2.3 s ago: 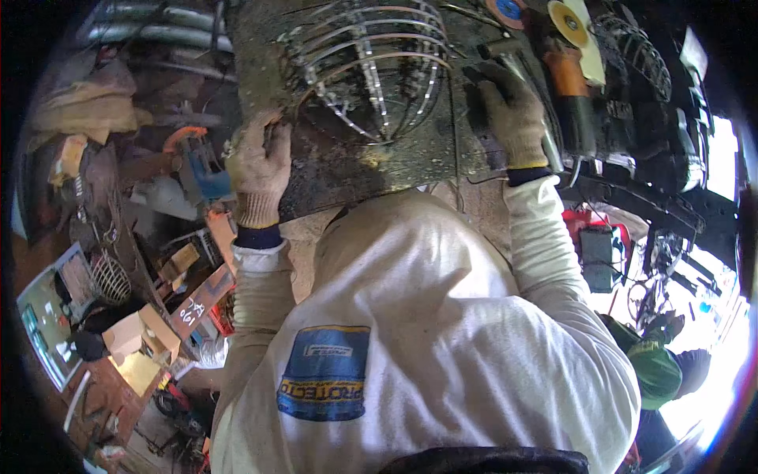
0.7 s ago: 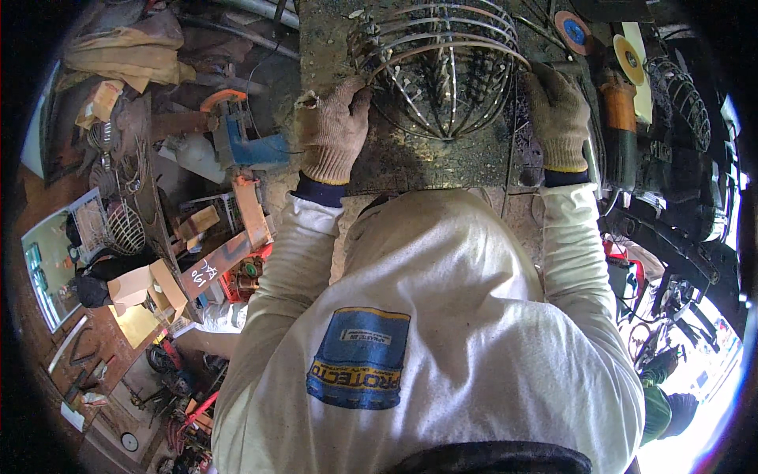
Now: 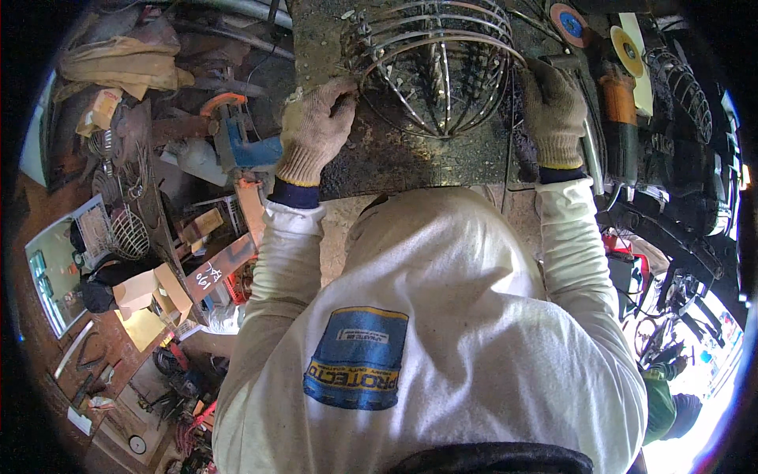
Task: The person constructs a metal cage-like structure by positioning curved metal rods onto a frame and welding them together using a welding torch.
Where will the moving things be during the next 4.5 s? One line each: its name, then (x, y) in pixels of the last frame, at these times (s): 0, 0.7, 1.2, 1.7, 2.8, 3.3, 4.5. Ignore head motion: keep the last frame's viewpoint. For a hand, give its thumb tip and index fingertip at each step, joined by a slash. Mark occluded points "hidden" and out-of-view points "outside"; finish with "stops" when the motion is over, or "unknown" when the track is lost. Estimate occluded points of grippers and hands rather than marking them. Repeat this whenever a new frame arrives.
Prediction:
left hand: (352, 98)/(350, 87) (358, 95)/(354, 84) (360, 92)/(355, 81) (359, 93)/(354, 85) (362, 93)/(353, 84) (354, 93)/(347, 86) (347, 87)/(338, 75)

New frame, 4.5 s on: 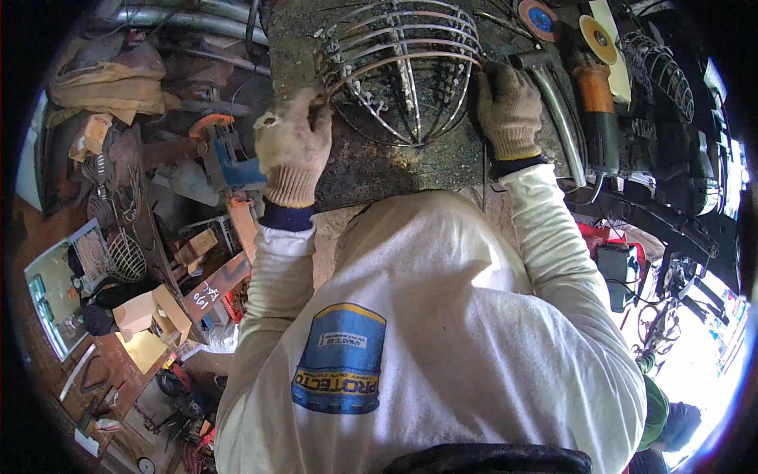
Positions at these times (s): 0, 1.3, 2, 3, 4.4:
curved metal rod: (403, 56) (409, 55) (406, 58) (420, 335) (405, 60)
left hand: (322, 104)/(313, 93) (372, 74)/(380, 55) (311, 116)/(322, 117) (296, 339)/(308, 337) (327, 106)/(324, 92)
right hand: (481, 75)/(486, 66) (478, 75)/(483, 65) (511, 102)/(489, 98) (544, 340)/(530, 327) (484, 72)/(482, 58)

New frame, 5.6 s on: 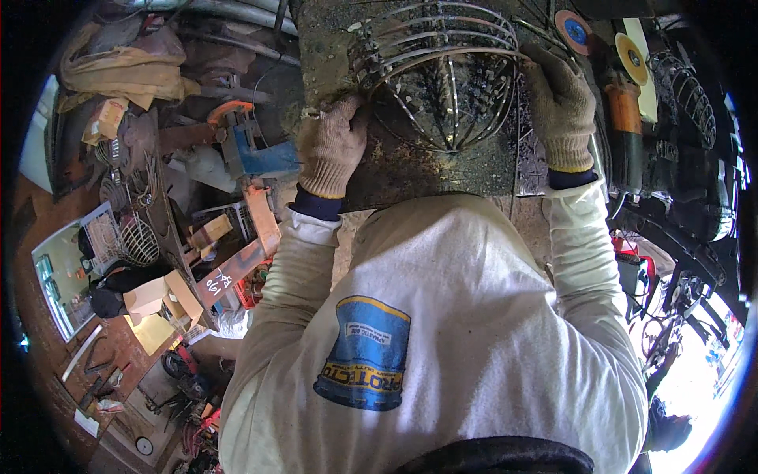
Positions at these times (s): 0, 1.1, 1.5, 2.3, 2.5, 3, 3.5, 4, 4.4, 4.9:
left hand: (360, 113)/(357, 100) (367, 112)/(363, 101) (366, 117)/(361, 101) (367, 115)/(362, 104) (363, 117)/(358, 105) (363, 112)/(357, 101) (357, 113)/(350, 103) (353, 112)/(348, 103) (347, 116)/(339, 92) (348, 113)/(343, 94)
right hand: (528, 65)/(526, 48) (529, 65)/(528, 47) (529, 63)/(530, 45) (529, 62)/(528, 46) (529, 62)/(529, 45) (527, 64)/(526, 50) (520, 69)/(522, 55) (520, 72)/(522, 57) (518, 76)/(520, 62) (515, 78)/(518, 65)

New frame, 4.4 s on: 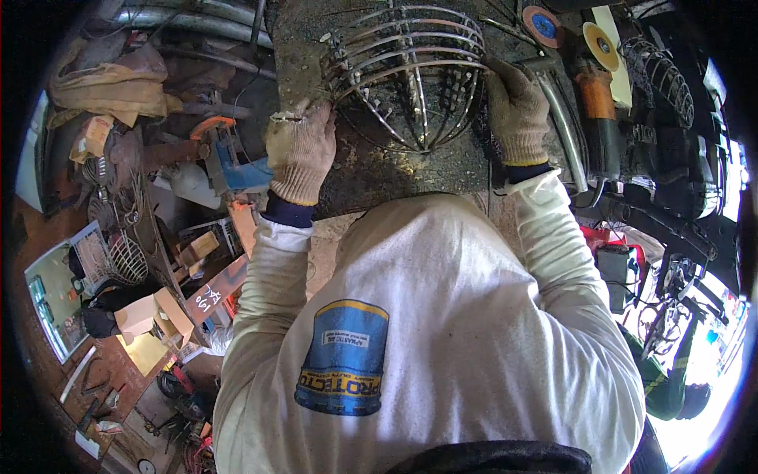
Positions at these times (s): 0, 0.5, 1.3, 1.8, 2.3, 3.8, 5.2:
left hand: (324, 125)/(315, 102) (324, 122)/(318, 103) (385, 80)/(385, 65) (389, 75)/(387, 67) (383, 75)/(383, 65) (381, 79)/(381, 69) (379, 90)/(383, 68)
right hand: (487, 74)/(489, 60) (484, 76)/(487, 63) (485, 75)/(486, 61) (506, 76)/(515, 63) (532, 36)/(542, 35) (561, 64)/(563, 55) (429, 63)/(420, 48)

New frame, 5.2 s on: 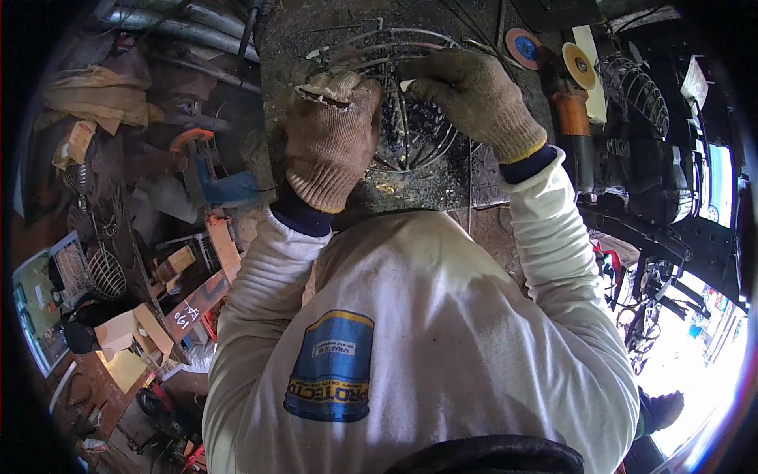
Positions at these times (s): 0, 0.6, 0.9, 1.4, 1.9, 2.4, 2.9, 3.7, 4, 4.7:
curved metal rod: (388, 84) (390, 85) (390, 87) (393, 89) (406, 88) (398, 88) stops
small white chalk piece: (406, 85) (405, 80) (406, 91) (430, 81) (487, 76) (523, 75) stops
left hand: (364, 110)/(369, 89) (366, 111)/(370, 91) (373, 101)/(372, 91) (370, 105)/(372, 87) (375, 99)/(374, 89) (372, 98)/(372, 88) (350, 114)/(350, 98) (361, 107)/(358, 94) stops
right hand: (414, 85)/(407, 70) (413, 81)/(405, 66) (415, 92)/(405, 74) (439, 86)/(432, 69) (527, 79)/(538, 66) (458, 98)/(460, 81) (462, 99)/(462, 85) (462, 98)/(463, 84) (462, 97)/(462, 84) (525, 126)/(534, 110)

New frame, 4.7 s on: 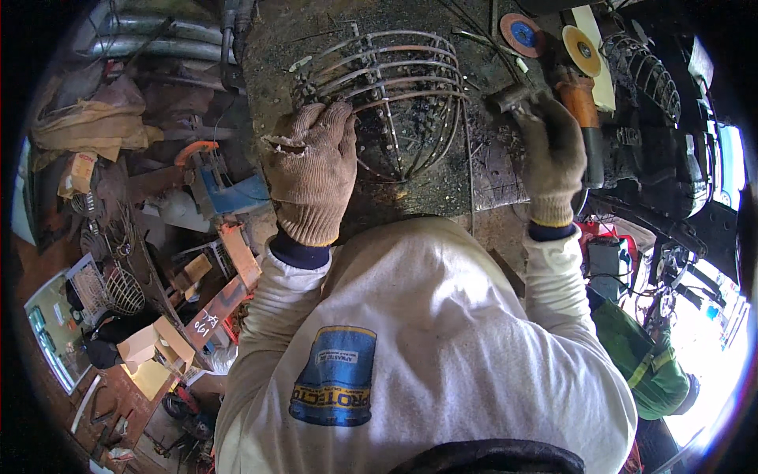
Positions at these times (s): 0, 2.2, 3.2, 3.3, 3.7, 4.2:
black welding electrode holder with cable: hidden (678, 76) (549, 27) (544, 28) (540, 34) (538, 36)
right hand: (528, 121)/(537, 103) (682, 134)/(676, 110) (577, 80)/(565, 51) (576, 81)/(561, 49) (569, 82)/(556, 47) (566, 86)/(553, 38)

